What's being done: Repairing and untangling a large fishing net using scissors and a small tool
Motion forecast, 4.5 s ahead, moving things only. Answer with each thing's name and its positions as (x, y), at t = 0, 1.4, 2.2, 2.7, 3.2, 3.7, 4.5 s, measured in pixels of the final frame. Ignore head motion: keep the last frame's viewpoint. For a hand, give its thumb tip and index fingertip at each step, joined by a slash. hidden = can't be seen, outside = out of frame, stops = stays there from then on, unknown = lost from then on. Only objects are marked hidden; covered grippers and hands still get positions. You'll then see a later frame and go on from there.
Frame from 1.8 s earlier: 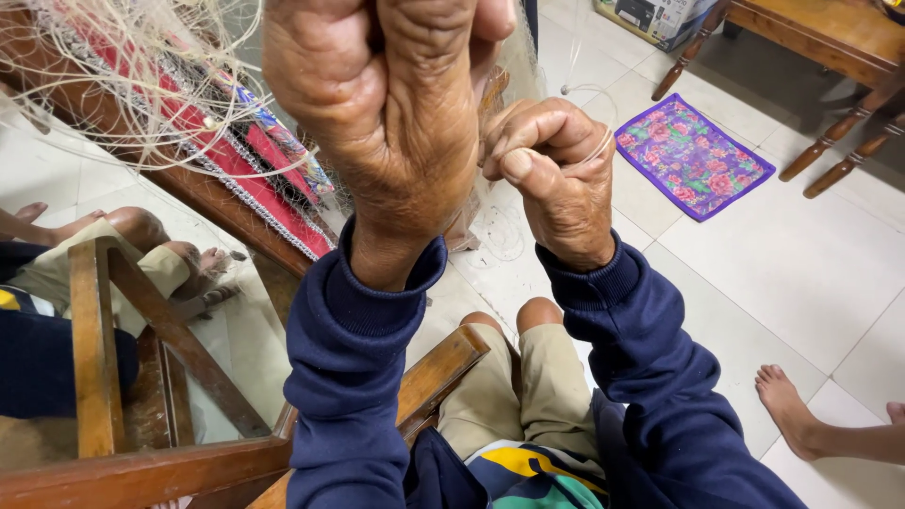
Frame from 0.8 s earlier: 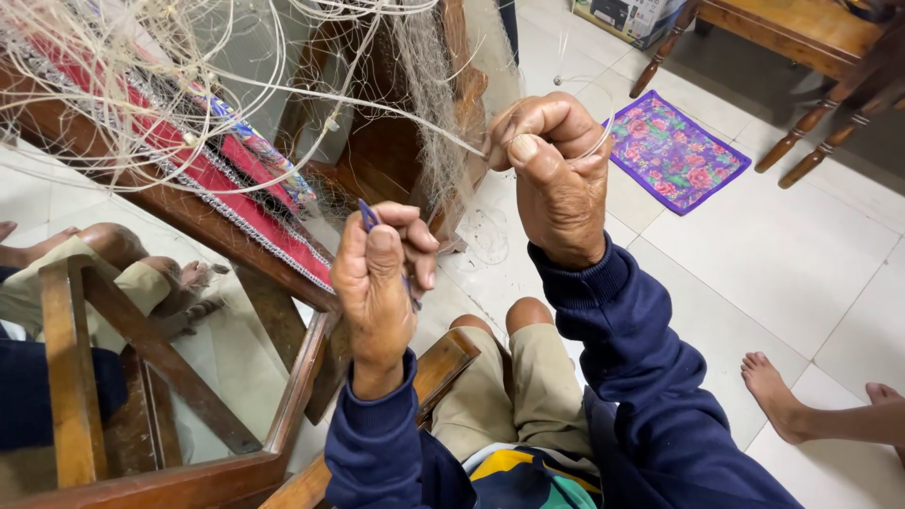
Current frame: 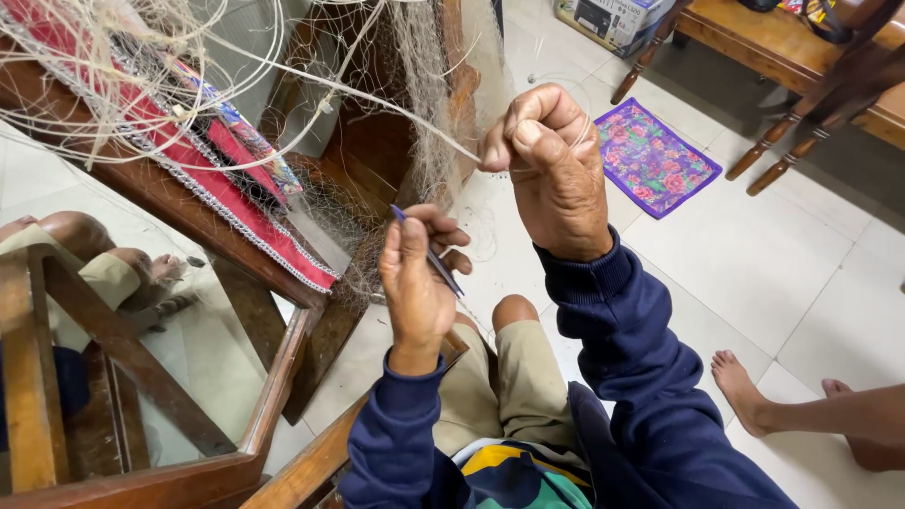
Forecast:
purple netting needle: (428, 254) (401, 296) (438, 237) (511, 151) (517, 151) (525, 157) (576, 143)
fishing net with white cord: (424, 113) (455, 99) (448, 111) (438, 99) (444, 99) (448, 96) (444, 64)
left hand: (411, 222)/(431, 215) (402, 305)/(402, 297) (436, 244)/(443, 223) (492, 163)/(497, 143) (497, 159)/(506, 139) (505, 164)/(516, 146) (577, 155)/(572, 104)
right hand: (523, 130)/(520, 135) (554, 117)/(555, 119) (546, 141)/(546, 147) (549, 154)/(549, 156) (553, 157)/(554, 158) (564, 160)/(565, 159) (553, 180)/(548, 159)

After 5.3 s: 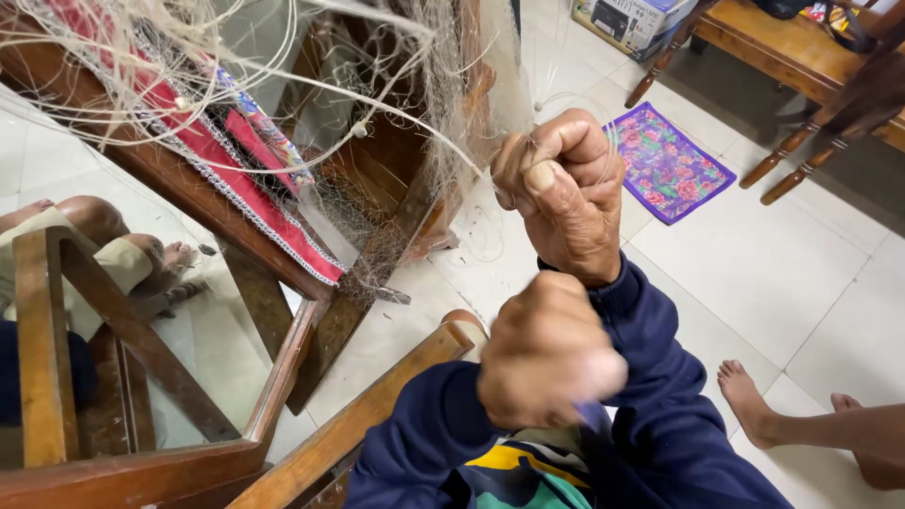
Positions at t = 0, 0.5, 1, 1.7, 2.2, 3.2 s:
purple netting needle: (587, 411) (477, 289) (470, 239) (562, 322) (508, 260) (476, 175)
fishing net with white cord: (438, 120) (425, 116) (386, 116) (387, 107) (404, 105) (416, 116)
left hand: (585, 391)/(604, 366) (468, 283)/(484, 272) (468, 250)/(467, 232) (564, 336)/(561, 313) (506, 272)/(502, 250) (458, 178)/(462, 171)
right hand: (537, 174)/(540, 170) (533, 165)/(538, 164) (523, 168)/(533, 158) (512, 163)/(522, 155) (530, 158)/(536, 149) (518, 156)/(520, 149)

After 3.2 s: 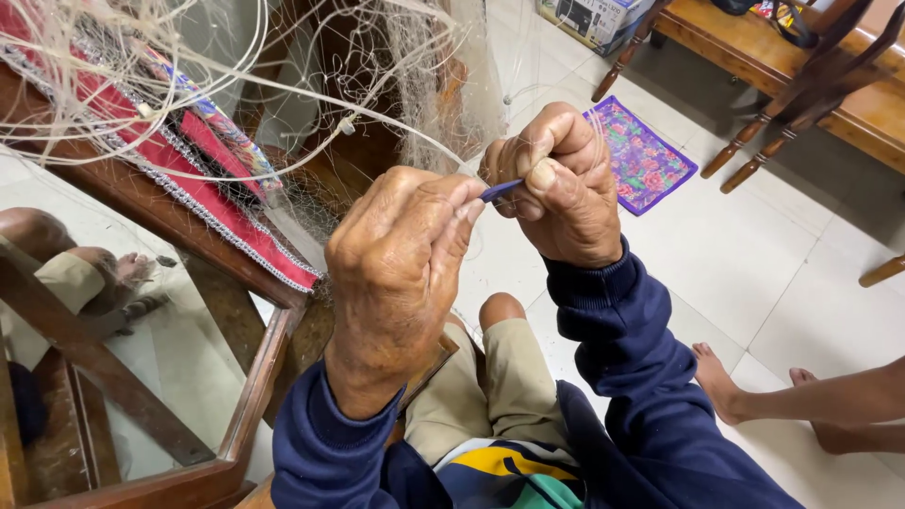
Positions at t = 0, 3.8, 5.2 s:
purple netting needle: (495, 192) (409, 490) (456, 174)
fishing net with white cord: (424, 127) (408, 114) (407, 101)
left hand: (475, 197)/(478, 188) (427, 502)/(415, 504) (434, 185)/(445, 162)
right hand: (538, 170)/(538, 162) (485, 167)/(487, 174) (497, 180)/(498, 182)

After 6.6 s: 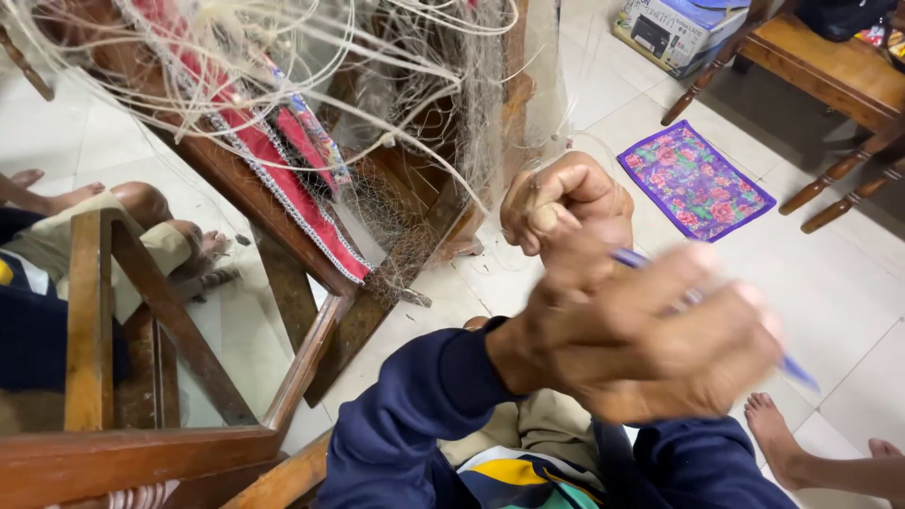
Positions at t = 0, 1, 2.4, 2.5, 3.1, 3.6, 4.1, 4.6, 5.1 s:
purple netting needle: (693, 300) (498, 295) (496, 340) (514, 379) (492, 380) (507, 365) (469, 350) (486, 366) (495, 359)
fishing net with white cord: (460, 148) (464, 151) (475, 133) (472, 130) (455, 139) (433, 158) (435, 155) (429, 147) (432, 141)
left hand: (747, 350)/(780, 333) (496, 279)/(500, 276) (531, 372)/(515, 359) (537, 466)/(557, 464) (484, 385)/(513, 377) (503, 365)/(513, 356) (465, 346)/(475, 334) (482, 369)/(492, 354) (491, 362)/(501, 349)
right hand: (545, 214)/(538, 223) (544, 207)/(545, 205) (536, 179)/(533, 189) (528, 188)/(525, 194) (515, 192)/(513, 197) (509, 213)/(508, 218) (507, 208)/(508, 215) (487, 206)/(491, 212) (514, 215)/(499, 187)

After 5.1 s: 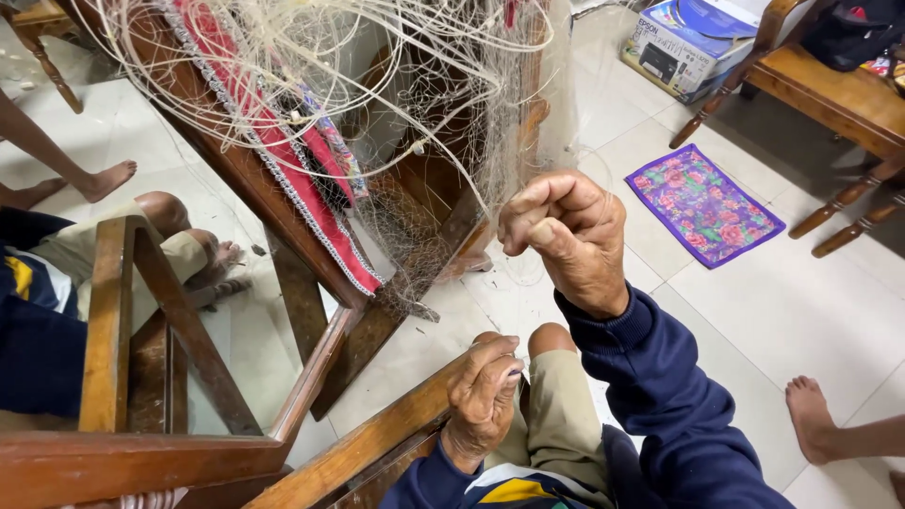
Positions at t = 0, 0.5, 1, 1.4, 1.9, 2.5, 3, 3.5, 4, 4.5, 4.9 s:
purple netting needle: (513, 373) (495, 362) (367, 293) (527, 195) (566, 195) (591, 182) (718, 389) (541, 300) (530, 291) (536, 253) (539, 298)
fishing net with white cord: (464, 158) (484, 147) (502, 143) (508, 143) (524, 132) (513, 94) (501, 145) (502, 148) (496, 155) (496, 154) (501, 146)
left hand: (510, 376)/(520, 364) (491, 359)/(505, 348) (367, 305)/(381, 274) (506, 201)/(518, 185) (531, 195)/(534, 186) (611, 175)/(610, 164) (769, 477)/(799, 471) (531, 299)/(551, 288) (519, 299)/(523, 288) (515, 262)/(524, 241) (567, 294)/(566, 275)
right hand: (541, 231)/(525, 204) (546, 203)/(547, 204) (564, 201)/(563, 205) (571, 206)/(571, 207) (579, 213)/(575, 210) (571, 219)/(567, 225) (663, 312)/(688, 313) (558, 213)/(557, 218) (561, 217)/(564, 222) (552, 218)/(558, 229) (555, 207)/(555, 212)

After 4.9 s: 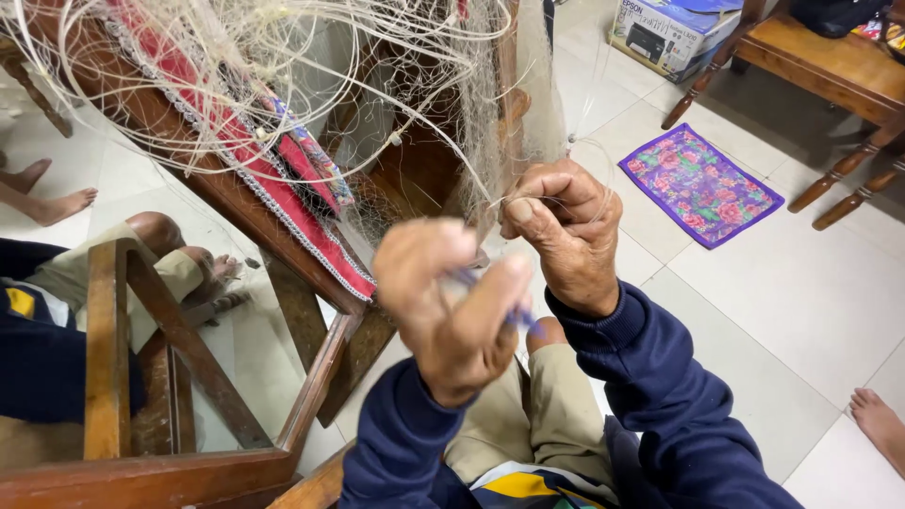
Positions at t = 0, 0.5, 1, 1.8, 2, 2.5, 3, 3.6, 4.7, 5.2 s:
purple netting needle: (495, 298) (516, 479) (419, 426) (484, 365) (488, 374) (421, 267) (363, 212) (272, 249) (282, 222) (260, 229)
fishing net with white cord: (460, 144) (460, 143) (454, 135) (433, 168) (435, 165) (430, 165) (413, 146) (322, 171) (335, 163) (348, 160)
left hand: (523, 293)/(521, 274) (545, 454)/(541, 438) (430, 429)/(450, 410) (487, 377)/(503, 388) (490, 381)/(506, 394) (428, 262)/(442, 245) (397, 201)/(412, 200) (306, 227)/(319, 223) (314, 205)/(326, 202) (297, 209)/(312, 205)
right hand: (518, 202)/(521, 207) (523, 200)/(524, 203) (525, 197)/(525, 197) (504, 232)/(505, 234) (502, 230)/(506, 233) (502, 213)/(503, 221) (452, 197)/(454, 205) (374, 191)/(371, 192) (425, 200)/(423, 177) (422, 205)/(417, 190)

